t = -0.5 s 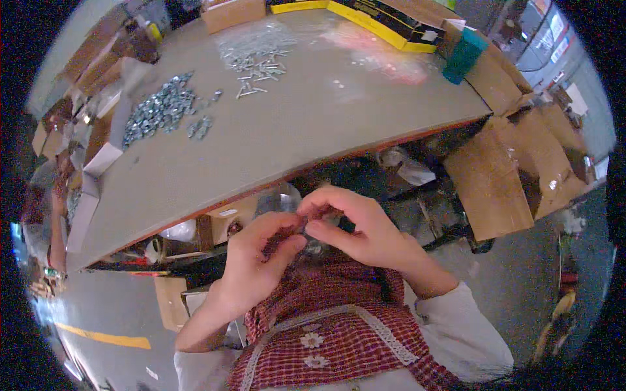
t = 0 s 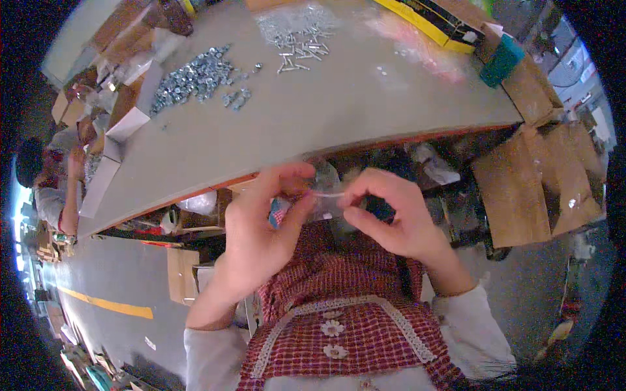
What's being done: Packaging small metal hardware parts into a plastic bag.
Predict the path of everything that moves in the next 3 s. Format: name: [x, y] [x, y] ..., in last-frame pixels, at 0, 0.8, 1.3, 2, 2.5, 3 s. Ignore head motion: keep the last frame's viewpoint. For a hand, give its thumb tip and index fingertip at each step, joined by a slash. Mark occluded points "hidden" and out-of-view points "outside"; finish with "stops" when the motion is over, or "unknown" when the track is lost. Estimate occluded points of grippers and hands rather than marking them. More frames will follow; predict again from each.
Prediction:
small clear zip bag: [328, 203] [333, 222] [333, 196] [341, 202] [339, 215] [337, 218]
left hand: [306, 203]/[305, 173] [320, 207]/[324, 179] [327, 213]/[326, 206] [328, 199]/[325, 198] [326, 208]/[323, 200] [327, 210]/[327, 198]
right hand: [350, 218]/[349, 192] [344, 230]/[345, 224] [337, 226]/[354, 218] [347, 213]/[345, 191] [346, 208]/[340, 192] [347, 208]/[340, 192]

